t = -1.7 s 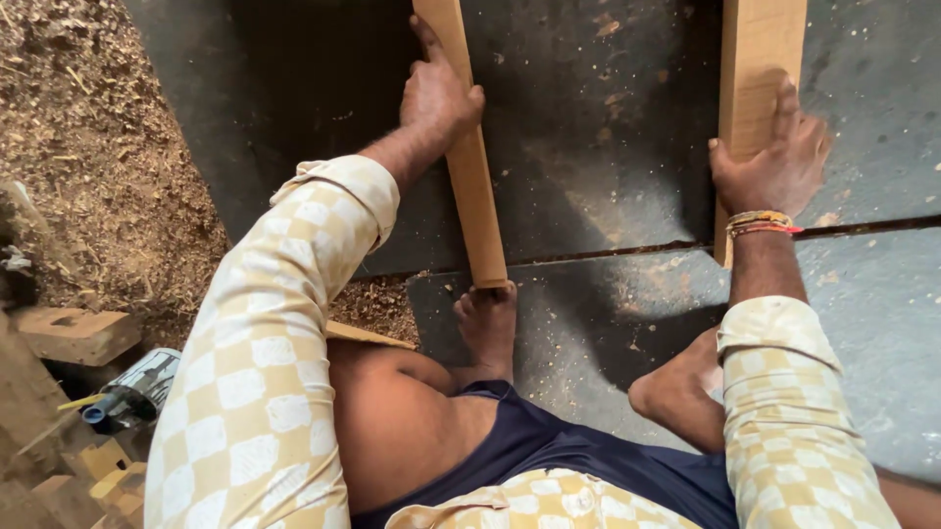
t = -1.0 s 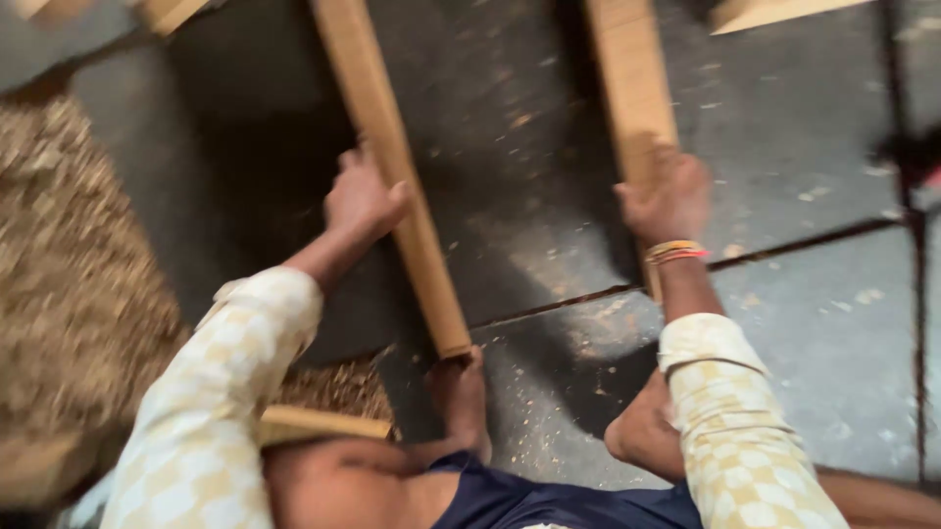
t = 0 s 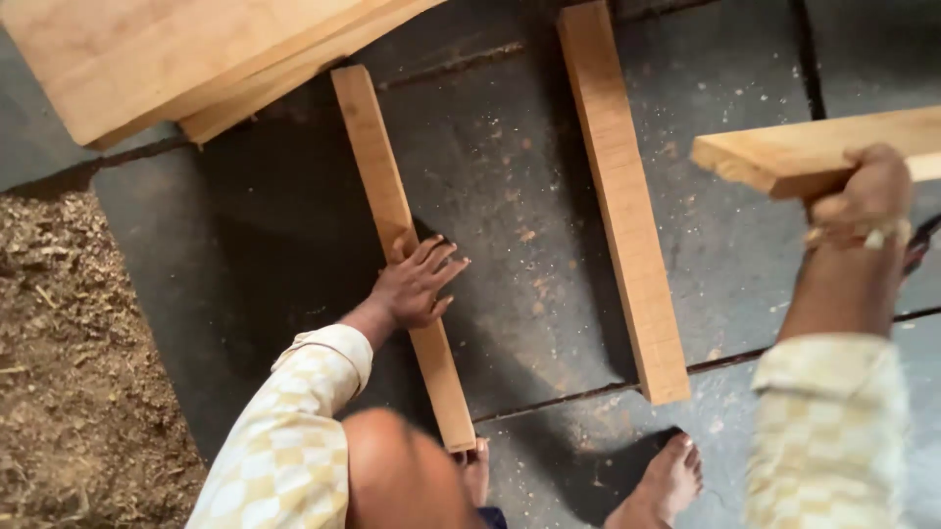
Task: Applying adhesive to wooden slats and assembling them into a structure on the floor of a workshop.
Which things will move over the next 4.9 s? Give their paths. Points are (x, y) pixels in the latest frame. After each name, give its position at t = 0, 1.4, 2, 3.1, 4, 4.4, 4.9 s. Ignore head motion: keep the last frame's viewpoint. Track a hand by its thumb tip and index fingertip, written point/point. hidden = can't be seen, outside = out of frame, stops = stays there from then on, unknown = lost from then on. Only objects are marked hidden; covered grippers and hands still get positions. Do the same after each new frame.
smooth wooden plank: (853, 150) (564, 157) (564, 202) (554, 156) (533, 159) stops
wide wooden plank: (206, 44) (206, 44) (206, 44) (206, 44) outside outside outside
left hand: (447, 300)/(462, 260) (391, 226)/(380, 145) (457, 250)/(458, 235) (413, 197)/(414, 179) outside outside outside
right hand: (841, 141)/(827, 130) (607, 367)/(598, 360) (586, 391)/(588, 383) (672, 246)/(678, 272) (641, 13)/(671, 4) (636, 17)/(680, 8) outside

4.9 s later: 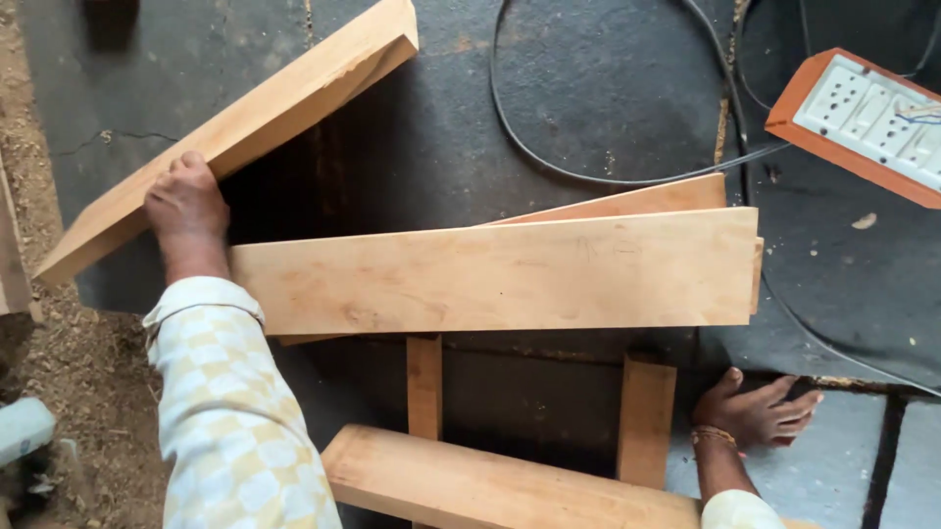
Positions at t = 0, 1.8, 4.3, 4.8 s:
smooth wooden plank: (544, 497) (407, 445) (506, 482) (506, 482)
wide wooden plank: (235, 135) (281, 149) stops
long wooden plank with dark specks: (493, 275) outside (568, 366) (535, 439)
left hand: (194, 174)/(189, 169) outside (592, 415)/(585, 356) (573, 501)/(582, 474)
right hand: (735, 361)/(797, 371) outside outside outside

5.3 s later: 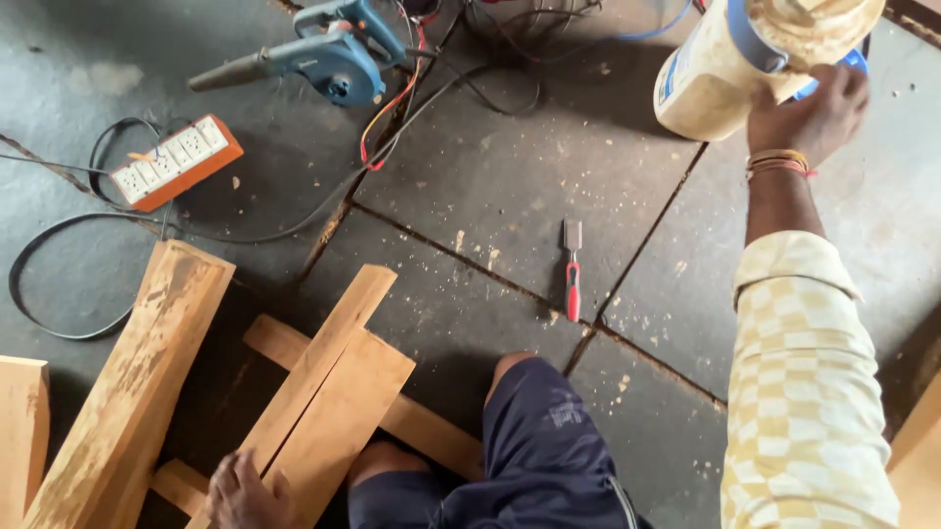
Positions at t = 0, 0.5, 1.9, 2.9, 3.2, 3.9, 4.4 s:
long wooden plank with dark specks: (294, 397) (277, 450) stops
white glue jar with blue handle: (753, 59) hidden (475, 207) (518, 258) (516, 254) (513, 238) (520, 231)
thin wooden glue stick: (794, 12) hidden (462, 64) (705, 422) (725, 403) (716, 416) (738, 319)
left hand: (284, 467)/(253, 444) (373, 477)/(363, 454) (484, 218)/(420, 182) (514, 285)/(457, 246) (507, 279)/(448, 241) (510, 275)/(449, 237) (496, 261)/(448, 223)

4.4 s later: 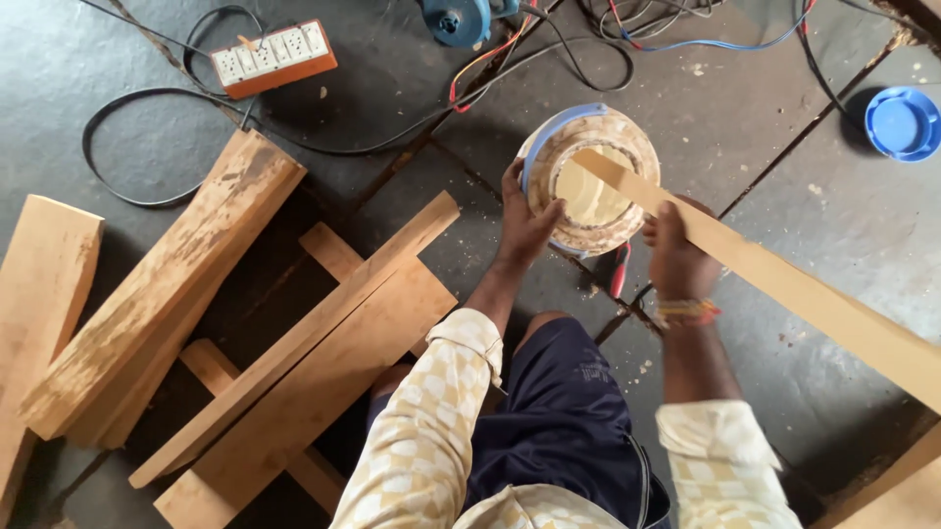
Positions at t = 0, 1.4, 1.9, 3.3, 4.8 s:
long wooden plank with dark specks: (298, 338) (298, 338) (298, 338) (315, 333) (328, 309)
white glue jar with blue handle: (588, 179) (578, 151) stops
thin wooden glue stick: (779, 279) (593, 374) (503, 374) (494, 332) (522, 311)
left hand: (559, 201)/(523, 159) (518, 291)/(520, 271) (495, 310)/(507, 299) (294, 360)/(280, 341) (315, 335)/(301, 320)
right hand: (667, 208)/(665, 201) (636, 378)/(593, 363) (520, 372)/(503, 325) (522, 348)/(505, 307) (533, 313)/(527, 267)

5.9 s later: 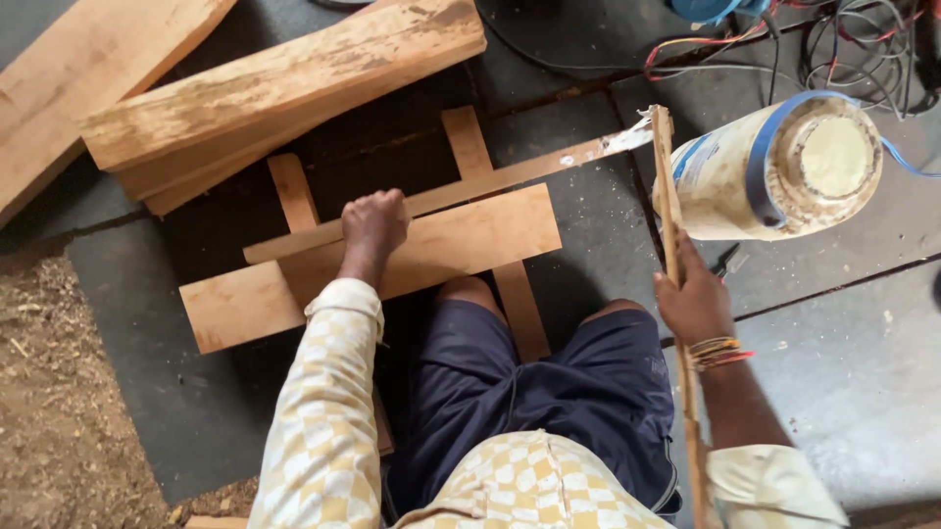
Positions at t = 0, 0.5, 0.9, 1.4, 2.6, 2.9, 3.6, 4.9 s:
long wooden plank with dark specks: (456, 193) (446, 188) (445, 188) (454, 188) (473, 187) stops
thin wooden glue stick: (678, 294) (634, 302) (601, 315) (616, 302) (786, 264) stops
right hand: (655, 272)/(683, 227) (611, 291)/(628, 245) (581, 312)/(590, 267) (612, 322)/(620, 281) (680, 263)/(730, 243) (604, 180)/(652, 127) (548, 205)/(567, 151) (559, 190)/(587, 142)

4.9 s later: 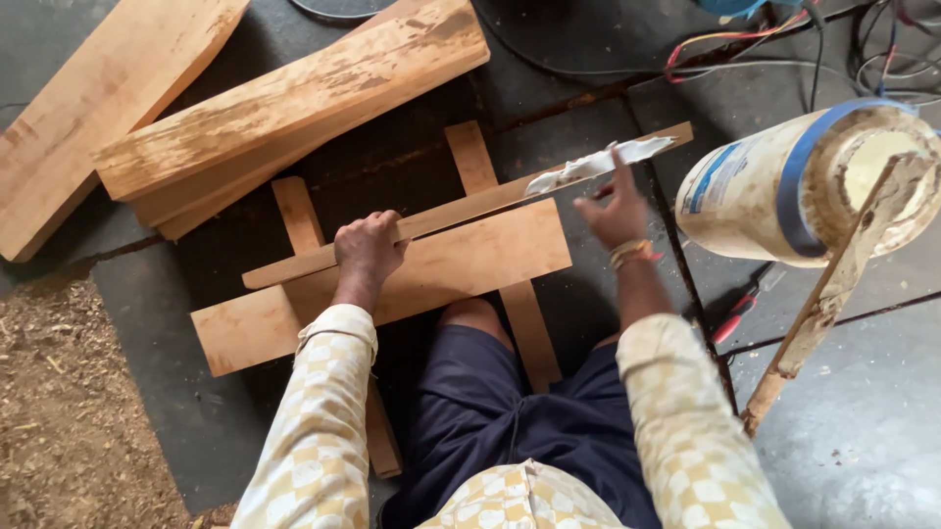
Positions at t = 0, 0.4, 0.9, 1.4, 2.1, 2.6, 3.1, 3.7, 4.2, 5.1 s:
right hand: (572, 207)/(602, 155) (548, 225)/(570, 167) (491, 242)/(503, 182) (607, 204)/(643, 157) (631, 192)/(669, 132) (615, 194)/(656, 128) (640, 194)/(676, 136) (643, 191)/(671, 130) (593, 218)/(621, 155) (614, 199)/(635, 180)

